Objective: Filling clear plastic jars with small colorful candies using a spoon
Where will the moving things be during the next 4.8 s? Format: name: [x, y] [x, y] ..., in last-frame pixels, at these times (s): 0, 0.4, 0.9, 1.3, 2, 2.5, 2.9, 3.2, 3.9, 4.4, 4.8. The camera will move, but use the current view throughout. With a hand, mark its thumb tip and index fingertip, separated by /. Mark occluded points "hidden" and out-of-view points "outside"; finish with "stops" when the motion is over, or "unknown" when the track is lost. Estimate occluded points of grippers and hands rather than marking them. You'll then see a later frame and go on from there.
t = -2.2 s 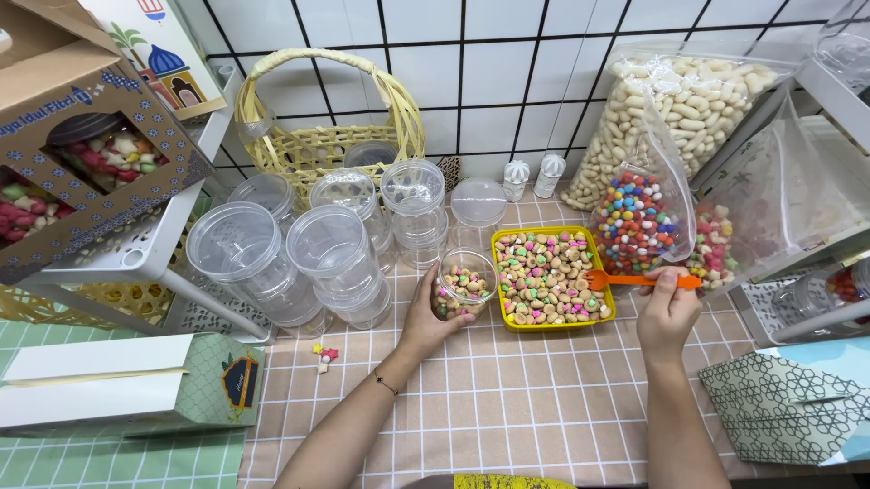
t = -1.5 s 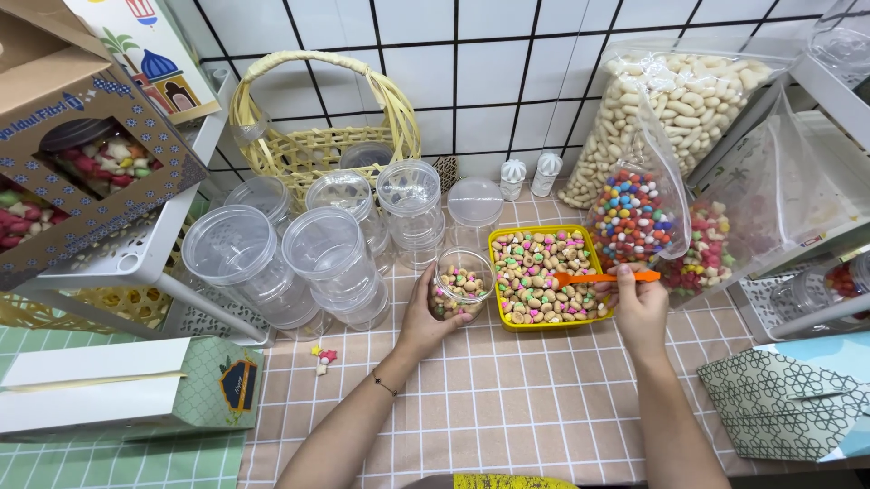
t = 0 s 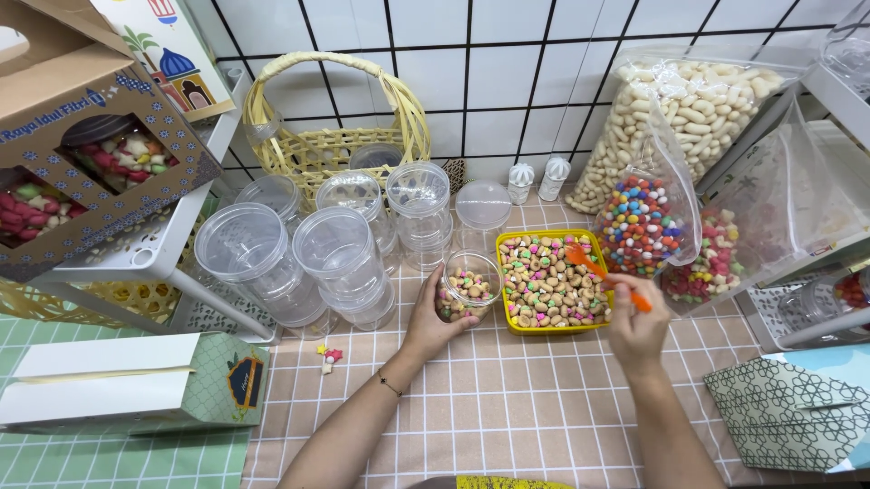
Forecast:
orange plastic spoon: [605, 276] [610, 280] [600, 288] [591, 280] [574, 258] [558, 245] [562, 248] [559, 242] [566, 267] [559, 281] [567, 279]
left hand: [478, 325]/[441, 263] [473, 314]/[435, 263] [474, 319]/[435, 267] [477, 325]/[437, 267] [477, 329]/[439, 268] [479, 328]/[440, 265] [475, 323]/[438, 266] [473, 327]/[437, 265] [469, 314]/[427, 262] stops
right hand: [618, 284]/[604, 280] [622, 285]/[609, 284] [604, 290]/[592, 282] [611, 294]/[603, 285] [594, 275]/[590, 263] [578, 259]/[576, 246] [577, 263]/[573, 251] [576, 259]/[572, 245] [591, 280]/[582, 269] [589, 297]/[579, 288] [595, 293]/[585, 286]

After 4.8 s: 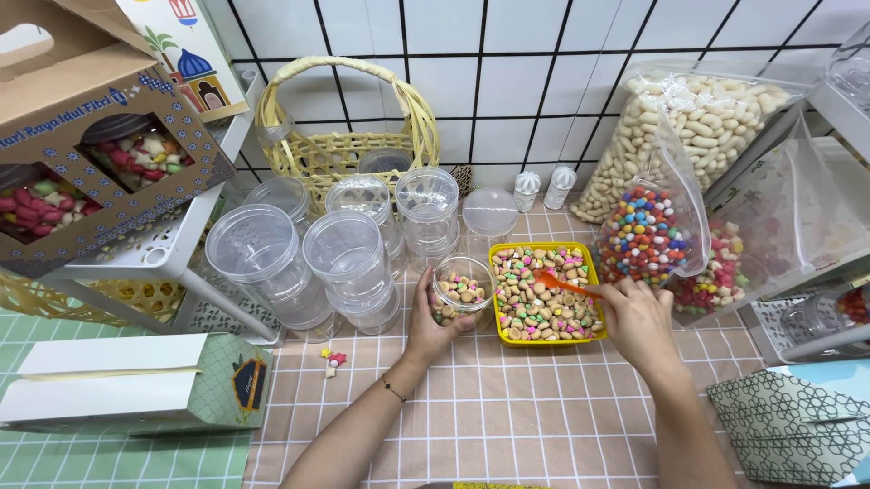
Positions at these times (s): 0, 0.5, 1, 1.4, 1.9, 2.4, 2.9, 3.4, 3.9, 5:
orange plastic spoon: [574, 288] [579, 297] [575, 284] [533, 276] [555, 285] [582, 293] [586, 281] [522, 279] [559, 282] [566, 269]
right hand: [601, 302]/[591, 295] [605, 309]/[596, 299] [597, 303]/[589, 290] [563, 301]/[552, 287] [583, 300]/[574, 296] [604, 302]/[596, 298] [600, 297]/[595, 286] [555, 308]/[539, 290] [585, 300]/[573, 290] [589, 298]/[576, 280]

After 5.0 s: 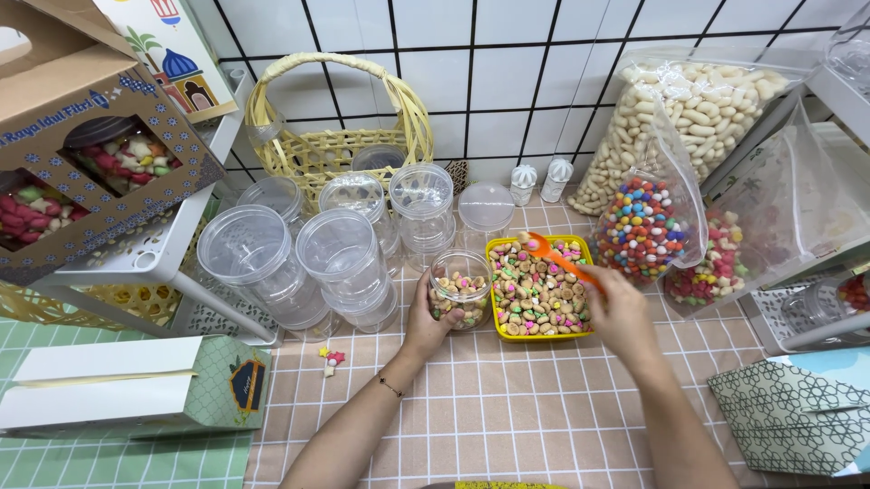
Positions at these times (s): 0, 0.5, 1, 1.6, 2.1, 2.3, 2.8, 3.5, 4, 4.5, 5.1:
orange plastic spoon: [563, 262] [542, 289] [597, 259] [593, 274] [575, 285] [571, 287] [578, 291] [581, 287] [588, 273] [564, 268] [558, 271]
right hand: [587, 290]/[573, 273] [573, 298]/[567, 292] [626, 283]/[614, 269] [618, 292]/[609, 284] [600, 298]/[592, 290] [596, 303]/[588, 294] [605, 304]/[598, 295] [601, 297]/[595, 290] [611, 289]/[605, 280] [584, 292]/[575, 278] [592, 291]/[578, 277]

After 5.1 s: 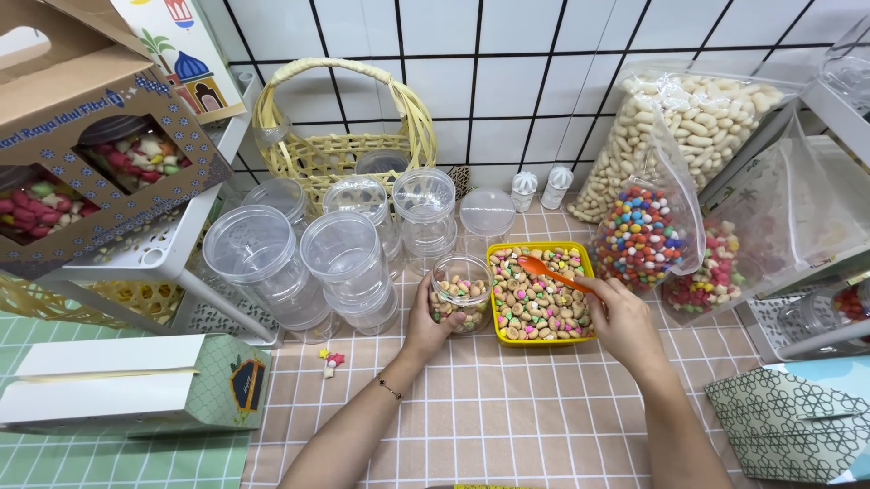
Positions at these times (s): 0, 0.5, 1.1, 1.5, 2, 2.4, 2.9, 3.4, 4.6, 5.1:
orange plastic spoon: [557, 277] [576, 281] [585, 286] [586, 282] [587, 274] [587, 275] [584, 273] [512, 286] [576, 292] [576, 283]
right hand: [590, 296]/[576, 283] [614, 295]/[596, 286] [604, 298]/[594, 290] [606, 294]/[600, 286] [610, 289]/[601, 277] [606, 292]/[601, 278] [605, 291]/[601, 278] [548, 311]/[528, 290] [598, 308]/[586, 297] [607, 300]/[596, 291]

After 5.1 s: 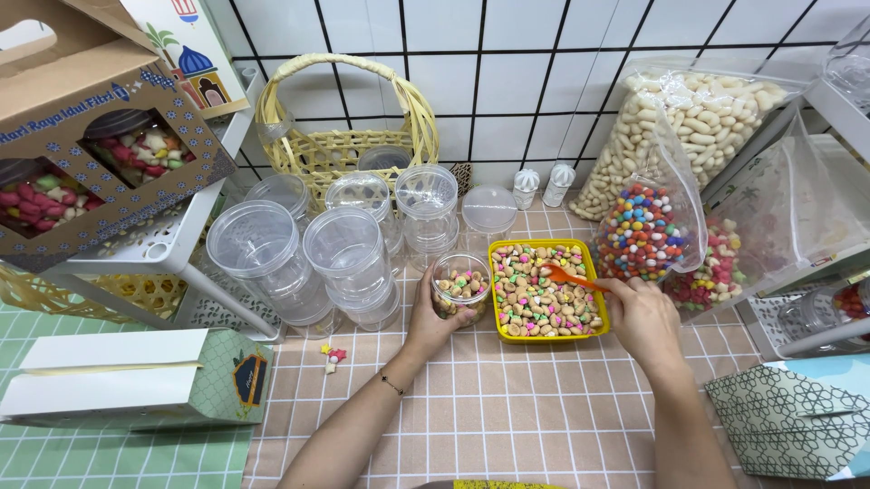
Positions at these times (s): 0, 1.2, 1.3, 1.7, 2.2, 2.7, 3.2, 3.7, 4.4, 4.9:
orange plastic spoon: [579, 281] [582, 271] [569, 262] [541, 271] [564, 282] [594, 312] [581, 294] [586, 273] [579, 289] [581, 279]
right hand: [610, 298]/[599, 289] [600, 290]/[590, 275] [589, 289]/[580, 268] [572, 295]/[559, 276] [592, 296]/[585, 291] [603, 314]/[626, 312] [586, 298]/[613, 299] [604, 287]/[598, 281] [595, 299]/[590, 292] [599, 293]/[593, 284]

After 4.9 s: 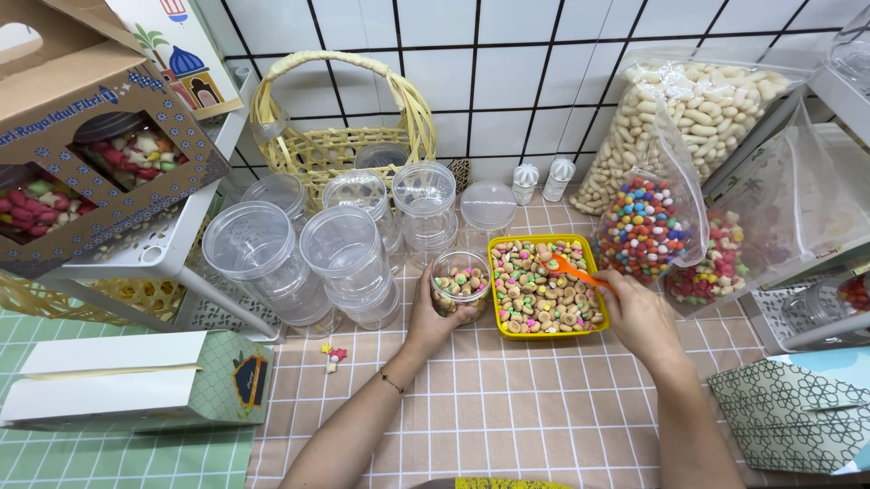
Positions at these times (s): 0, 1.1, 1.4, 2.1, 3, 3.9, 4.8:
orange plastic spoon: [582, 274] [552, 285] [584, 266] [572, 293] [598, 279] [564, 289] [515, 268]
right hand: [599, 289]/[593, 280] [572, 294]/[573, 289] [608, 280]/[600, 271] [590, 304]/[584, 296] [626, 297]/[619, 291] [584, 302]/[576, 294] [549, 290]/[532, 275]

